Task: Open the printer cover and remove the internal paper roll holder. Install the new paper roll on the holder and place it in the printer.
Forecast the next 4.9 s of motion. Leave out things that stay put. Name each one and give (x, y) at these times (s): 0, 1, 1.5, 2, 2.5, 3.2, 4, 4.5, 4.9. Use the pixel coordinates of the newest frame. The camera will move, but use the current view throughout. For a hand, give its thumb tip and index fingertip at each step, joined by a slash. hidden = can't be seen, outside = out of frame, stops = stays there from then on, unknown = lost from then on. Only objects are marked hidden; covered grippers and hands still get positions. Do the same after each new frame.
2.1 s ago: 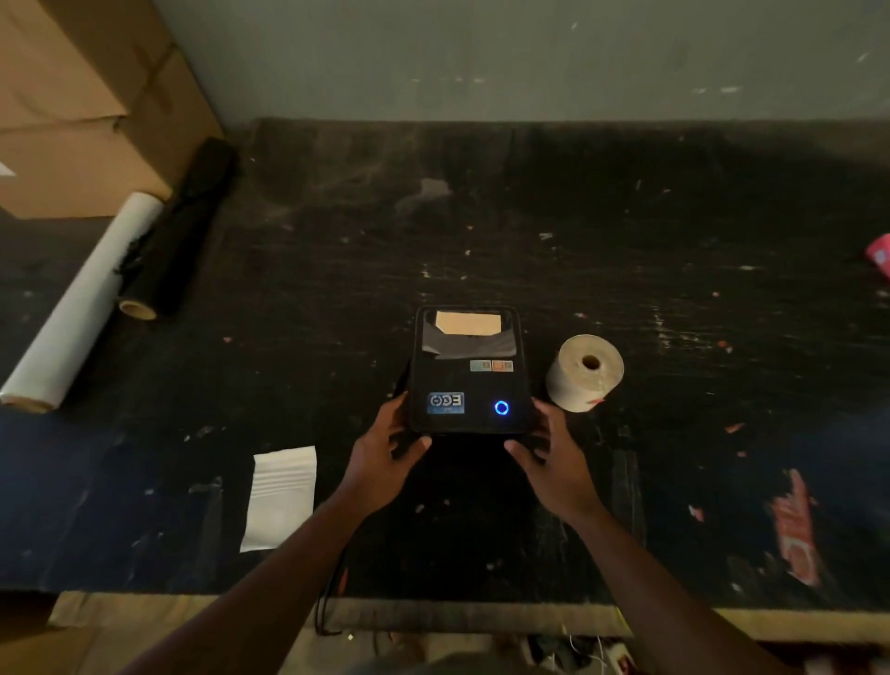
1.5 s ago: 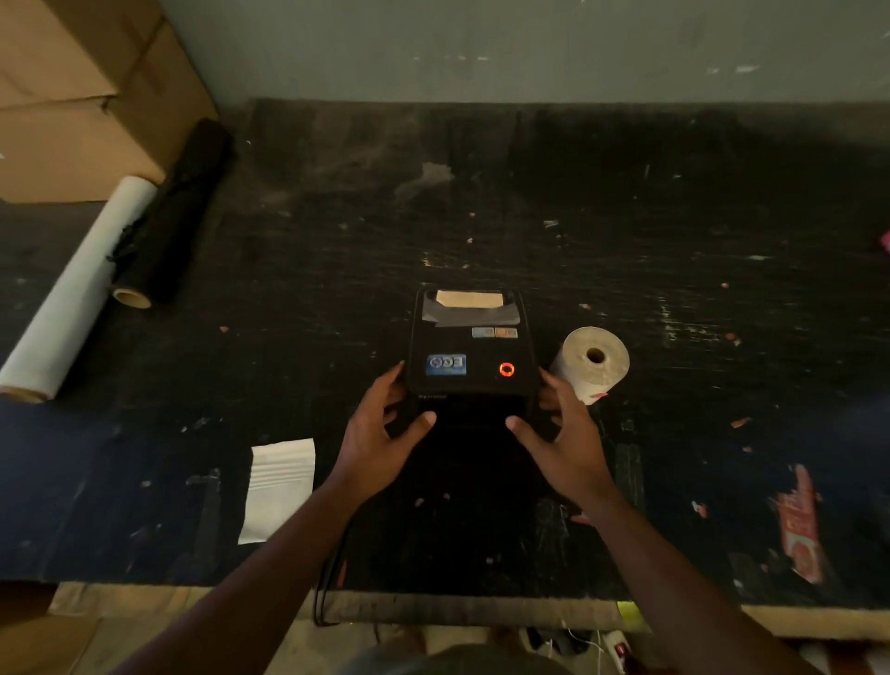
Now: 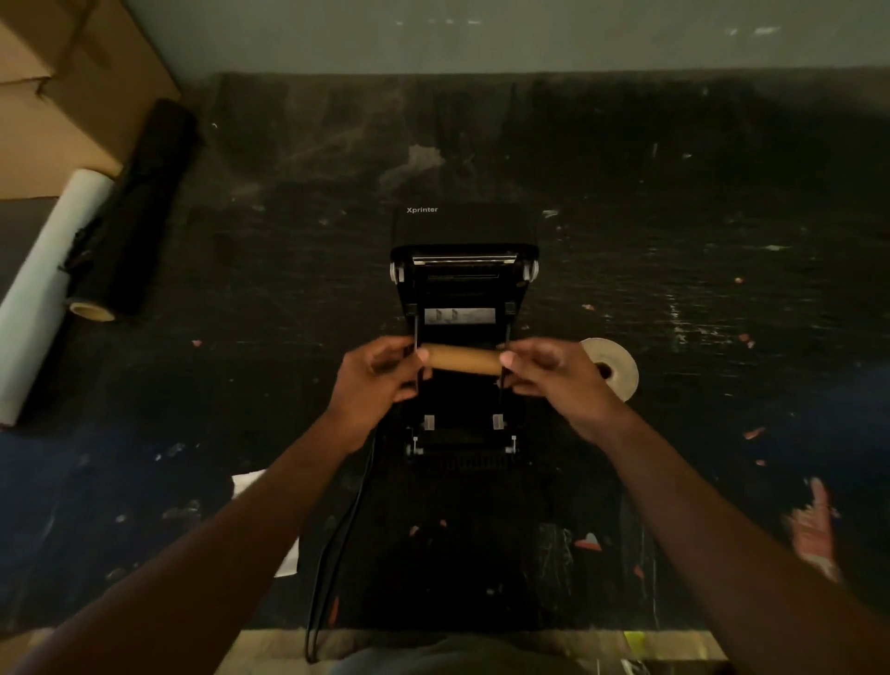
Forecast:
white paper roll: (609, 370) (609, 370) (609, 370) (609, 370) (609, 381) (612, 404) (570, 424) (518, 431) (501, 430)
empty brown cardboard core: (463, 360) (585, 492) (703, 526) (698, 518) (649, 505) (636, 489) (622, 472) (632, 488) (632, 488)
black roll holder spindle: (445, 359) (556, 476) (587, 489) (589, 494) (591, 500) (591, 500) (591, 500) (585, 484) (638, 405)
black holder end plate: (503, 365) (620, 507) (658, 481) (658, 481) hidden hidden hidden hidden hidden
left hand: (421, 357)/(422, 345) (555, 477)/(550, 461) (586, 473)/(581, 457) (627, 477)/(603, 441) (625, 412)/(597, 373) (625, 399)/(579, 383) (561, 414)/(547, 416) (487, 432)/(479, 417) (463, 428)/(456, 409)
right hand: (507, 361)/(499, 350) (629, 487)/(617, 473) (730, 552)/(727, 530) (725, 545)/(724, 526) (666, 520)/(673, 507) (630, 421)/(634, 407) (624, 483)/(642, 466) (585, 447)/(566, 437) (698, 410)/(705, 390)

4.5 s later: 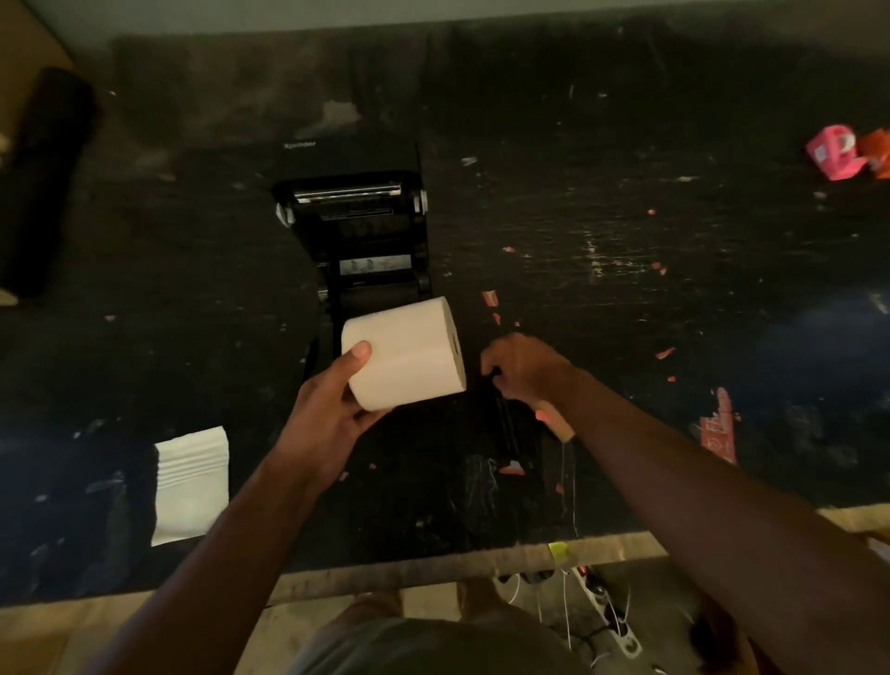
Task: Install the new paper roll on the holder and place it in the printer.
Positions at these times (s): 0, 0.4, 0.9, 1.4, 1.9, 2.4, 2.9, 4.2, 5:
white paper roll: (405, 353) (393, 355) (440, 360) (490, 358) (596, 341) (677, 363) (694, 407) (390, 352) (360, 294)
black roll holder spindle: (506, 415) (528, 322) (534, 350) (578, 354) (617, 358) (652, 362) (668, 404) (427, 341) hidden
left hand: (369, 354)/(371, 346) (346, 352)/(352, 343) (403, 355)/(407, 351) (463, 351)/(452, 354) (565, 304)/(534, 316) (574, 381)/(577, 365) (571, 375)/(578, 353) (350, 373)/(360, 354) (342, 322)/(315, 290)
right hand: (501, 378)/(484, 372) (575, 317)/(580, 296) (574, 349)/(580, 328) (553, 365)/(548, 352) (637, 330)/(635, 344) (729, 353)/(722, 363) (746, 403)/(735, 401) (403, 340)/(440, 317) (379, 297)/(400, 285)

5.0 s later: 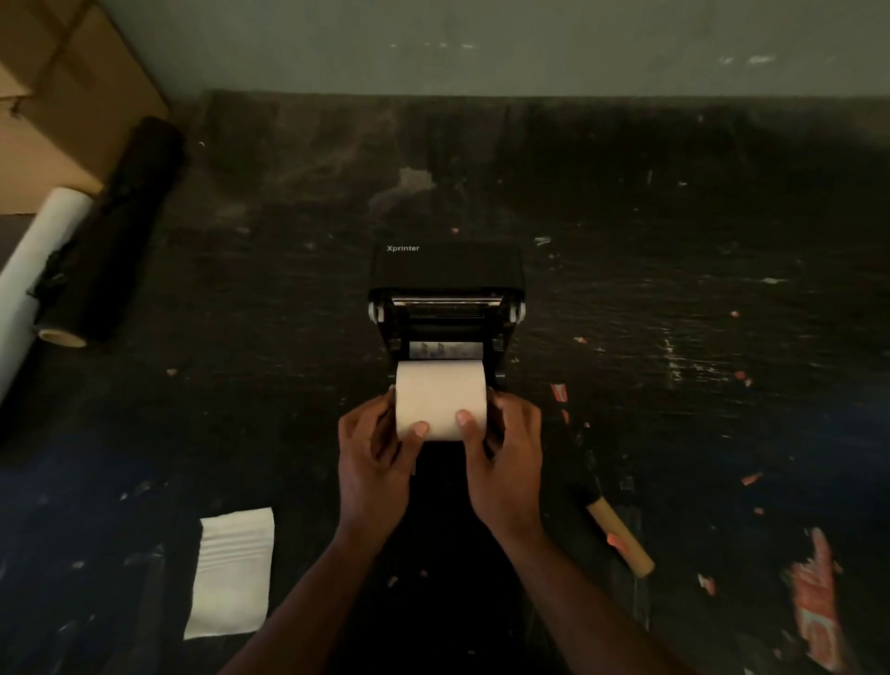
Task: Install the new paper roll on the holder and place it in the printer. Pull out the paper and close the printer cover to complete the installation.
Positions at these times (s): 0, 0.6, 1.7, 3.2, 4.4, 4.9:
left hand: (420, 430)/(394, 391) (424, 418)/(401, 384) (413, 420)/(403, 408) (416, 460)/(401, 431) (423, 503)/(434, 489) (423, 501)/(438, 486)
right hand: (465, 412)/(484, 394) (468, 407)/(483, 398) (481, 421)/(488, 412) (459, 490)/(455, 470) (473, 511)/(463, 487) (477, 508)/(467, 503)

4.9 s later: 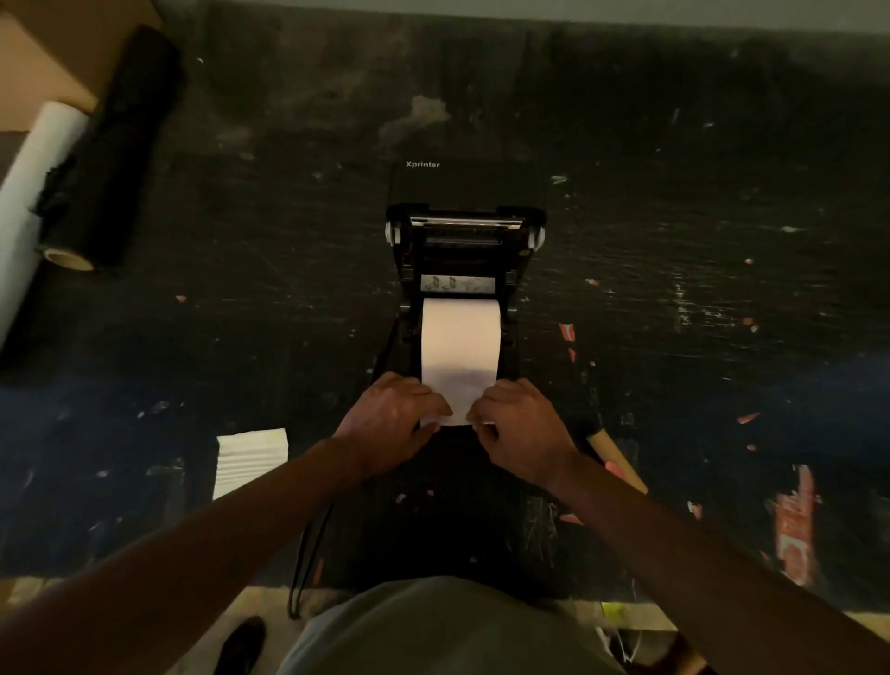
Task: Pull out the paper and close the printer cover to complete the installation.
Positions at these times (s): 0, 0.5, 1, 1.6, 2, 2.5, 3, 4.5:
black printer cover: (466, 213) (466, 213) (466, 213) (467, 272) (460, 357) stops
left hand: (434, 422)/(448, 410) (426, 449)/(442, 441) (417, 407)/(426, 391) (397, 262)/(390, 253) (398, 425)/(384, 389) stops
right hand: (485, 431)/(475, 426) (499, 470)/(485, 453) (505, 400)/(501, 390) (542, 252)/(552, 264) (519, 429)/(534, 395) stops

